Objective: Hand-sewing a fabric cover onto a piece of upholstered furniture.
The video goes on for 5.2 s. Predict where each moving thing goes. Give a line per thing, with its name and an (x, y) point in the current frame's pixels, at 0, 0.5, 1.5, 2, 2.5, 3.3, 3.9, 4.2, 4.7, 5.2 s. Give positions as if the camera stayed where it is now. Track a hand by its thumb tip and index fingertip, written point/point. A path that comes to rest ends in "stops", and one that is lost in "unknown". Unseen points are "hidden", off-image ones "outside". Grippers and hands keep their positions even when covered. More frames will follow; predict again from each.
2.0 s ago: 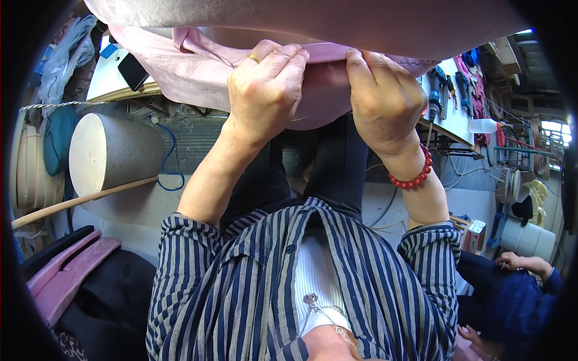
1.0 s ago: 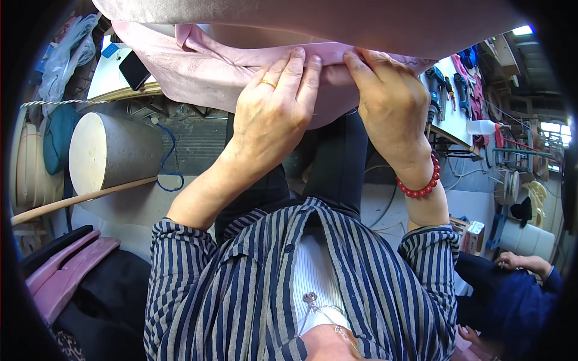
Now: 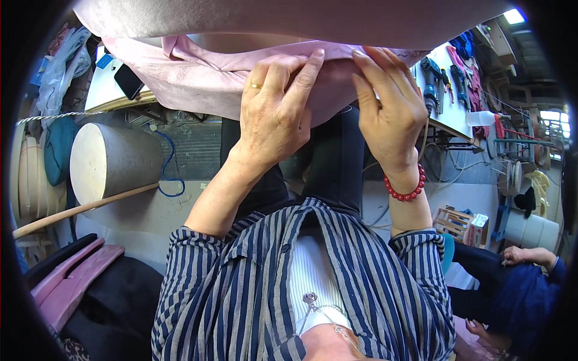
pink fabric cover: (284, 77) (284, 77) (308, 87) (325, 75) (327, 72) (330, 77) (330, 77) (328, 76) (313, 80) (282, 80)
sewing needle: hidden hidden hidden hidden hidden hidden hidden hidden (426, 89) (407, 129)
pale sewing thread: hidden hidden hidden hidden hidden (366, 111) (382, 114) (391, 115) (408, 118) (377, 138)
left hand: (295, 98)/(317, 60) (295, 93)/(321, 57) (285, 89)/(312, 51) (281, 98)/(306, 51) (280, 99)/(299, 52) (280, 101)/(304, 53) (274, 104)/(295, 55) (273, 104)/(291, 55) (277, 99)/(298, 56) (284, 97)/(304, 57)
right hand: (359, 71)/(359, 57) (372, 113)/(376, 103) (305, 141)/(302, 137) (298, 141)/(291, 142) (312, 130)/(309, 130) (390, 102)/(385, 103) (381, 64)/(381, 65) (379, 65)/(376, 66) (424, 92)/(420, 92) (405, 134)/(402, 140)

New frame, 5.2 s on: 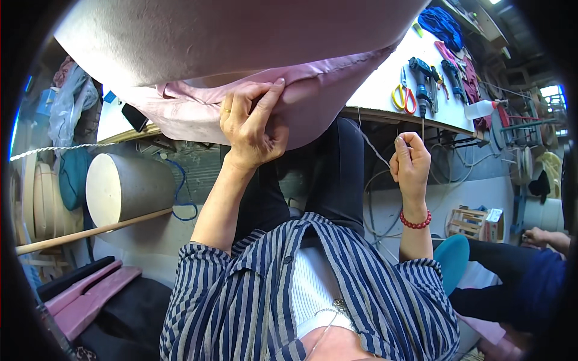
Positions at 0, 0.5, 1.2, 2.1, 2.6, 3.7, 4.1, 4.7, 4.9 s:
pink fabric cover: (266, 104) (263, 105) (252, 101) (250, 99) (249, 101) (243, 106) (256, 101) (249, 102) (249, 103)
sewing needle: (398, 133) (359, 88) (325, 67) (325, 67) (312, 67) (441, 117) (473, 138) (327, 81) (328, 71)
pale sewing thread: (370, 146) (366, 163) (354, 211) (355, 206) (350, 205) (288, 74) (389, 97) (317, 71) (339, 98)
left hand: (272, 119)/(282, 80) (277, 119)/(293, 81) (285, 106)/(292, 73) (286, 105)/(291, 75) (288, 105)/(293, 75) (292, 106)/(286, 74) (312, 100)/(284, 71) (299, 95)/(281, 71) (301, 96)/(282, 71)
right hand: (397, 138)/(395, 145) (365, 97)/(364, 97) (348, 71)/(340, 63) (348, 70)/(335, 62) (325, 68)/(323, 64) (339, 60)/(333, 49) (510, 152)/(499, 144) (352, 80)/(347, 75) (353, 69)/(338, 62)

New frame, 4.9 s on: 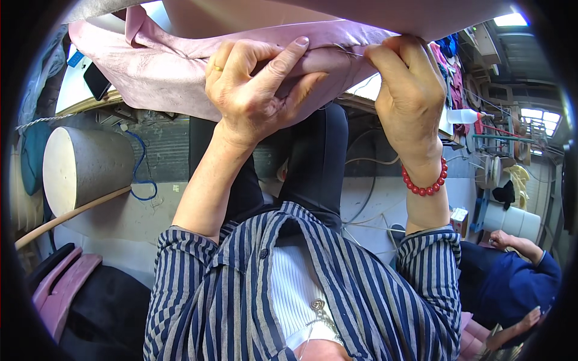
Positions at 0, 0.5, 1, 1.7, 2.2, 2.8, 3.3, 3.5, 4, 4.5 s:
pink fabric cover: (253, 70) (253, 72) (252, 73) (255, 72) (250, 74) (253, 72) (249, 74) (253, 72) (258, 72) (266, 74)
sewing needle: (355, 54) (353, 52) (348, 49) (308, 47) hidden hidden hidden (382, 70) hidden hidden
pale sewing thread: (361, 86) (355, 88) (351, 85) (354, 75) (357, 65) (445, 112) (325, 143) (307, 116) (354, 110) (316, 67)
left hand: (315, 74)/(306, 41) (318, 76)/(303, 41) (319, 80)/(309, 46) (318, 77)/(280, 64) (338, 85)/(285, 59) (331, 74)/(287, 55) (328, 73)/(291, 58) (321, 75)/(287, 59) (340, 68)/(323, 29) (267, 76)/(266, 94)
right hand: (381, 59)/(372, 49) (385, 65)/(366, 50) (370, 57)/(361, 50) (327, 63)/(332, 51) (488, 98)/(485, 75) (541, 278)/(531, 285) (466, 113)/(463, 105) (391, 66)/(394, 63) (399, 76)/(396, 74) (384, 67)/(380, 71)

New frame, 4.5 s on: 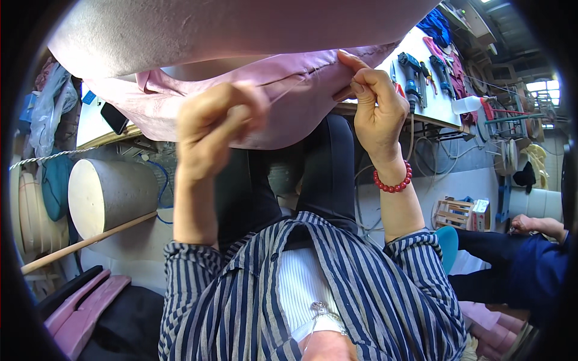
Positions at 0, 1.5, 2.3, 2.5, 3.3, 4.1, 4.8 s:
pink fabric cover: (262, 99) (241, 106) (244, 102) (244, 107) stops
pale sewing thread: (289, 90) (169, 152) (161, 148) (182, 141) (184, 182) (301, 193) (359, 171)
left hand: (252, 105)/(253, 120) (85, 202)/(92, 201) (95, 179)/(100, 181) (111, 176)/(119, 171) (155, 235)/(191, 237) (253, 239)/(262, 227) (242, 128)/(246, 117)
right hand: (356, 75)/(355, 79) (327, 87)/(336, 60) (327, 85)/(332, 62) (311, 133)/(311, 120) (239, 160)/(215, 167) (392, 150)/(393, 154) (434, 130)/(433, 125)

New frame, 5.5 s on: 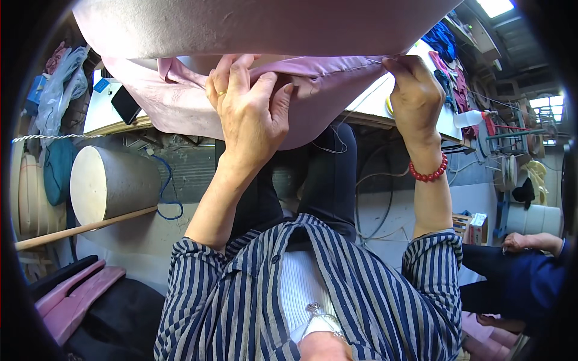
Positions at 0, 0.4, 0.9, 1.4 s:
right hand: (398, 69)/(390, 62) (393, 70)/(385, 64) (356, 104)/(352, 92) (313, 88)/(309, 79)

